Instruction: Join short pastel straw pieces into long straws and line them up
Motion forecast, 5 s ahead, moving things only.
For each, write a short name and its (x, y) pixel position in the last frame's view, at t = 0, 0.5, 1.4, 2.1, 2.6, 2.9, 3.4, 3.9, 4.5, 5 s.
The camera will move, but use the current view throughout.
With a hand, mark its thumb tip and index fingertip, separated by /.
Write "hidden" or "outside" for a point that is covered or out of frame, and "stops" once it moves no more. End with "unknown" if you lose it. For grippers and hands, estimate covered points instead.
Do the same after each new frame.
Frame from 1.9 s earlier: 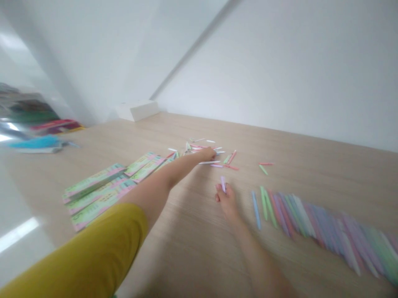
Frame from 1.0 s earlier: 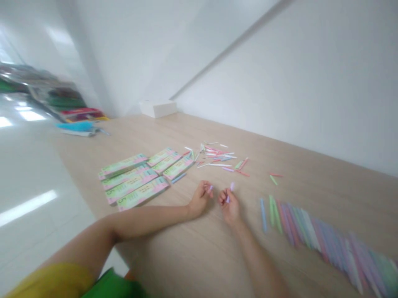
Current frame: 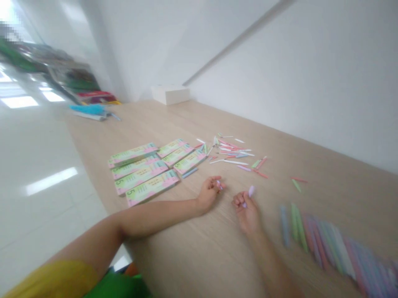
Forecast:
purple tube barrel: (249, 195) (250, 193) (243, 192) (250, 191) (255, 191) (240, 203) (245, 201) (245, 197) stops
small purple plunger piece: (219, 184) hidden hidden hidden hidden (226, 204) (234, 199) (238, 196) (238, 196) (233, 193)
left hand: (223, 182)/(221, 178) (243, 152)/(243, 151) (241, 153)/(241, 154) (247, 153)/(249, 154) (238, 161)/(234, 163) (230, 202)/(227, 203) (235, 194)/(234, 199) (239, 191)/(238, 199) (242, 191)/(236, 199) (237, 190)/(234, 195)
right hand: (244, 191)/(243, 198) (244, 192)/(242, 198) (239, 194)/(235, 198) (243, 194)/(238, 197) (250, 192)/(245, 195) (236, 199)/(233, 204) (238, 196)/(235, 200) (239, 193)/(240, 200) (242, 192)/(242, 201) (244, 192)/(242, 205)

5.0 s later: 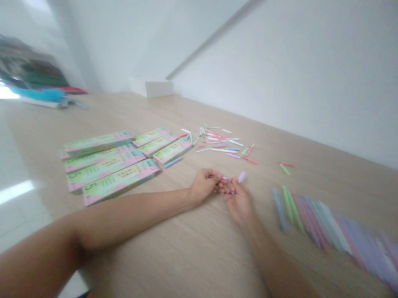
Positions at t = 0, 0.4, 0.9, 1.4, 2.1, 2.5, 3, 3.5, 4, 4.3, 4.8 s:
purple tube barrel: (240, 180) (238, 177) (237, 176) (238, 177) (231, 177) (236, 177) (237, 178) (236, 183) (244, 196) (242, 198) (235, 201)
small purple plunger piece: (225, 178) (217, 179) (220, 182) (223, 182) (223, 186) (222, 188) (230, 185) (227, 180) hidden hidden hidden
left hand: (228, 174)/(225, 180) (222, 174)/(220, 177) (227, 181)/(226, 174) (228, 177)/(219, 176) (224, 172)/(221, 179) (220, 167)/(218, 178) (224, 179)/(220, 168) (225, 184)/(226, 183) (232, 208)/(226, 213) (231, 218)/(228, 218) (228, 215)/(223, 213)
right hand: (236, 174)/(235, 189) (232, 175)/(232, 187) (230, 176)/(231, 189) (230, 179)/(230, 188) (223, 176)/(223, 188) (231, 177)/(226, 188) (238, 177)/(230, 186) (241, 178)/(229, 188) (246, 187)/(238, 195) (244, 189)/(233, 194) (239, 192)/(232, 197)

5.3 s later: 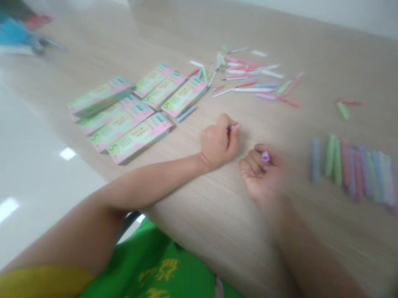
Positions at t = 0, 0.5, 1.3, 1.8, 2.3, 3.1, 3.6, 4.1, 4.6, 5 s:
purple tube barrel: (266, 157) (246, 165) (261, 152) (255, 150) (250, 147) (262, 157) (263, 150) (257, 149) (256, 148) (240, 159)
small purple plunger piece: (233, 127) (232, 124) (252, 150) hidden hidden hidden hidden hidden hidden hidden
thin white refill tube: (222, 93) (222, 93) (222, 93) (222, 93) (222, 93) (222, 93) (226, 100) (233, 111) (244, 129) (216, 145)
left hand: (239, 126)/(235, 127) (233, 121)/(229, 129) (257, 153)/(252, 155) (259, 157)/(248, 159) (267, 152)/(259, 148) (278, 171)/(269, 148) (228, 84)/(226, 84) (225, 100)/(226, 95) (266, 135)/(250, 135) (233, 144)/(223, 146)
right hand: (264, 145)/(264, 154) (236, 164)/(230, 161) (267, 147)/(267, 151) (261, 142)/(258, 149) (260, 142)/(254, 159) (259, 157)/(252, 164) (261, 154)/(258, 153) (256, 153)/(248, 150) (258, 151)/(249, 152) (247, 159)/(235, 159)

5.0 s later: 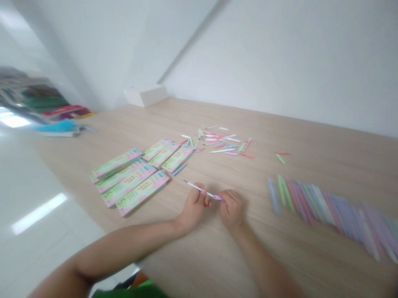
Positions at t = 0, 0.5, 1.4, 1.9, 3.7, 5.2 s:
purple tube barrel: (219, 199) (214, 204) (215, 203) (219, 204) (231, 205) (252, 188)
thin white refill tube: (200, 190) (195, 197) (203, 199) (204, 208) hidden (246, 183)
left hand: (208, 188)/(205, 190) (202, 194)/(199, 199) (212, 199)/(209, 206) (212, 199)/(214, 209) (217, 182)/(217, 178) (205, 142)/(206, 142)
right hand: (223, 198)/(216, 199) (218, 202)/(214, 205) (218, 201)/(213, 205) (222, 202)/(217, 208) (232, 202)/(226, 213) (253, 184)/(246, 188)

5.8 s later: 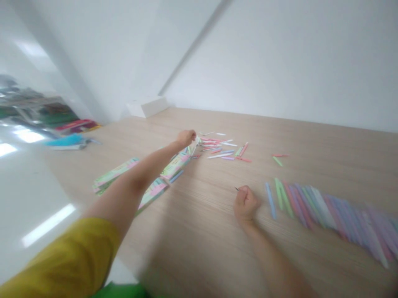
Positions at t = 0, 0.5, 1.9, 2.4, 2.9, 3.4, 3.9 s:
purple tube barrel: (243, 193) (241, 192) (225, 196) (219, 199) (220, 201) (221, 200) (227, 200)
thin white refill tube: (237, 189) (235, 188) (220, 194) (214, 198) (215, 199) (217, 198) (221, 200)
left hand: (193, 137)/(195, 137) (195, 151)/(198, 149) (207, 189)/(207, 197) (207, 192)/(208, 198) (207, 195)/(210, 200) (218, 198)/(217, 199) (223, 205)/(226, 203)
right hand: (244, 189)/(238, 194) (243, 189)/(237, 195) (227, 191)/(227, 201) (220, 194)/(222, 205) (221, 196)/(223, 206) (221, 193)/(223, 203) (236, 191)/(223, 205)

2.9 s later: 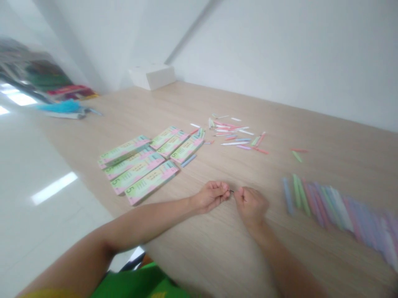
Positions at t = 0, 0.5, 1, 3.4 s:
purple tube barrel: (238, 193) (238, 192) (250, 195) (267, 195)
thin white refill tube: (232, 190) (234, 190) (244, 194) (281, 188)
left hand: (229, 187)/(229, 191) (239, 191)/(235, 191) (248, 200)/(249, 197) (187, 124)/(186, 125)
right hand: (240, 188)/(240, 199) (241, 185)/(238, 194) (263, 187)/(243, 199) (291, 189)/(267, 199)

